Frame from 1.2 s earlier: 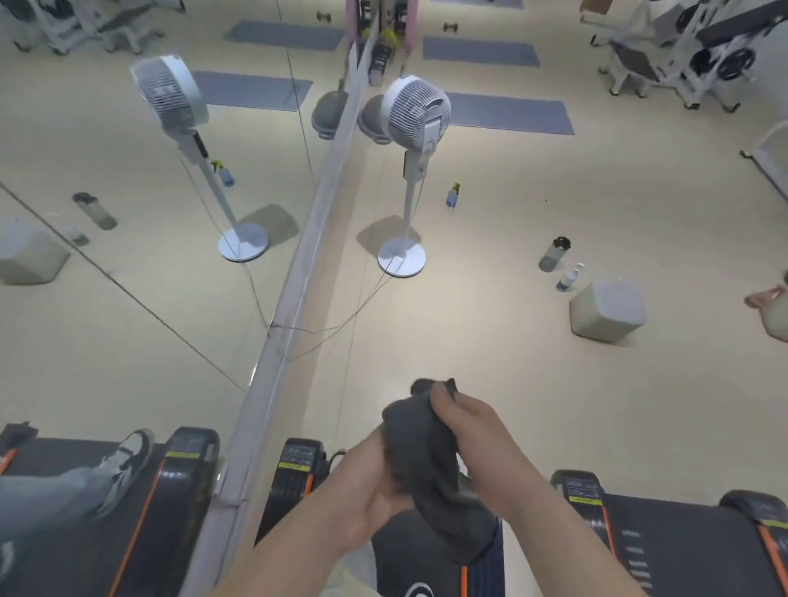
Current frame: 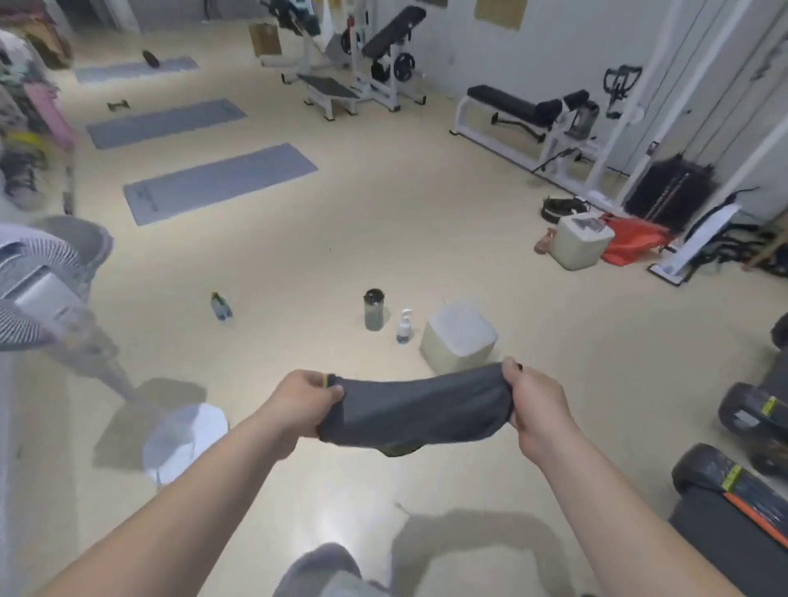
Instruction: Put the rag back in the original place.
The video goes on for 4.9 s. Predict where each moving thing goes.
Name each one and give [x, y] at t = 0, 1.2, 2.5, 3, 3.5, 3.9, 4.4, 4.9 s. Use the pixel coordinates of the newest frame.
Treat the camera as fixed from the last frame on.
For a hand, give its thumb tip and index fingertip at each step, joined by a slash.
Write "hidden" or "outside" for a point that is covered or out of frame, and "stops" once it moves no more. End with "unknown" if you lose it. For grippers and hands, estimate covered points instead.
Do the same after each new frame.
gray and green rag: [416, 411] [488, 249] [464, 323] stops
left hand: [338, 389]/[344, 396] [460, 228]/[460, 233] [447, 312]/[439, 313] [449, 301]/[447, 300] [445, 310]/[437, 303] [436, 312]/[442, 314] [446, 295]/[444, 297] [448, 295]/[444, 296]
right hand: [499, 359]/[489, 369] [525, 249]/[526, 256] [482, 330]/[489, 334] [477, 330]/[481, 337] [457, 338]/[467, 332] [473, 325]/[475, 329] [478, 316]/[476, 320] [486, 326]/[490, 321]

